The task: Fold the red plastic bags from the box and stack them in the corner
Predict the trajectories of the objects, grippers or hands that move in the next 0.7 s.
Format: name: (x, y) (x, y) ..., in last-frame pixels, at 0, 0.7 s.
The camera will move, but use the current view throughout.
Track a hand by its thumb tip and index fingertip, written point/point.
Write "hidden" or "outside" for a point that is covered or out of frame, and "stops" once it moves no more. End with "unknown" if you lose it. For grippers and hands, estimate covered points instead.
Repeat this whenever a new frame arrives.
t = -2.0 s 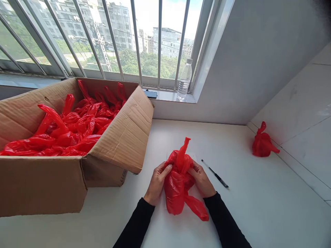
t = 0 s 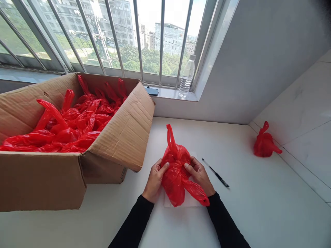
knotted red plastic bag: (175, 176) (184, 172)
left hand: (172, 163)/(174, 157) (179, 173)/(178, 157)
right hand: (187, 163)/(184, 157) (193, 160)/(191, 156)

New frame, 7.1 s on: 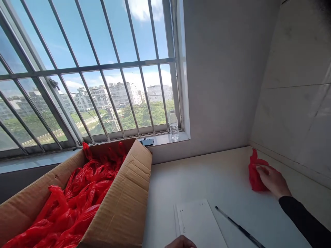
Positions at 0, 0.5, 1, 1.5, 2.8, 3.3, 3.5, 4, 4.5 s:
knotted red plastic bag: (258, 174) (206, 205) (185, 238) (200, 247) outside (195, 233) (195, 222) (196, 228) (194, 220)
right hand: (255, 166)/(258, 169) (225, 181)/(217, 182) (187, 212)/(182, 207) (198, 208)/(193, 207) (200, 211)/(195, 202) (202, 211)/(199, 210) (203, 211)/(198, 210) (203, 218)/(197, 213) (200, 221)/(198, 211)

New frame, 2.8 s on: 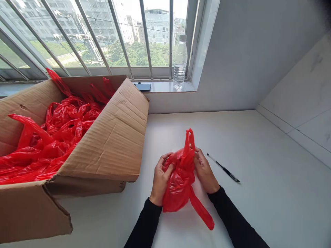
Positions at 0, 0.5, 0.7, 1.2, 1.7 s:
knotted red plastic bag: (179, 180) (183, 170) (184, 163) (184, 166) (183, 161)
left hand: (176, 162)/(174, 153) (177, 163)/(177, 151) (179, 164)/(182, 158) (181, 169)/(181, 159) (187, 170)/(184, 161)
right hand: (191, 155)/(187, 148) (193, 155)/(189, 154) (194, 155)/(189, 154) (192, 160)/(186, 156) (189, 162)/(186, 155)

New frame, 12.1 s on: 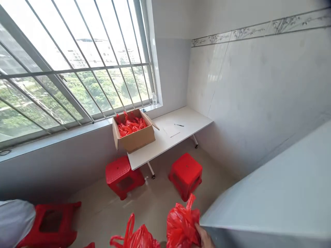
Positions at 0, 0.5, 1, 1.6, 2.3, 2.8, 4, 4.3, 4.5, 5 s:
bunch of red plastic bags: hidden (155, 154) (165, 133) (176, 114) (181, 109) stops
bunch of red plastic bags: (183, 224) (185, 162) (183, 135) (186, 111) (187, 107) stops
right hand: (192, 247)/(187, 231) (184, 158)/(186, 159) (180, 126)/(183, 126) (185, 108)/(185, 107) (189, 120)/(191, 118) (192, 120)/(192, 119) (188, 121)/(189, 121) (180, 113)/(181, 111) (176, 110)/(178, 109) (174, 111)/(173, 112)

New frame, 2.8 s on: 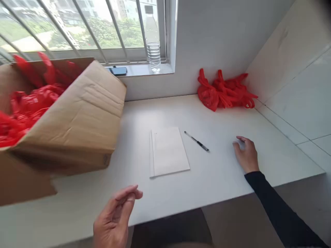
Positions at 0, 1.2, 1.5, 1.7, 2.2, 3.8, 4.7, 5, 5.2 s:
knotted red plastic bag: (208, 95) (208, 95) (208, 95) (201, 94) (185, 108) (167, 163) (165, 160) (174, 172) (170, 160)
right hand: (236, 143)/(237, 138) (224, 140)/(226, 140) (209, 105)/(213, 102) (203, 95)/(208, 92) (189, 99)/(188, 103) (166, 144)/(165, 143) (167, 139)/(167, 137) (186, 129)/(174, 134) (183, 130)/(170, 135)

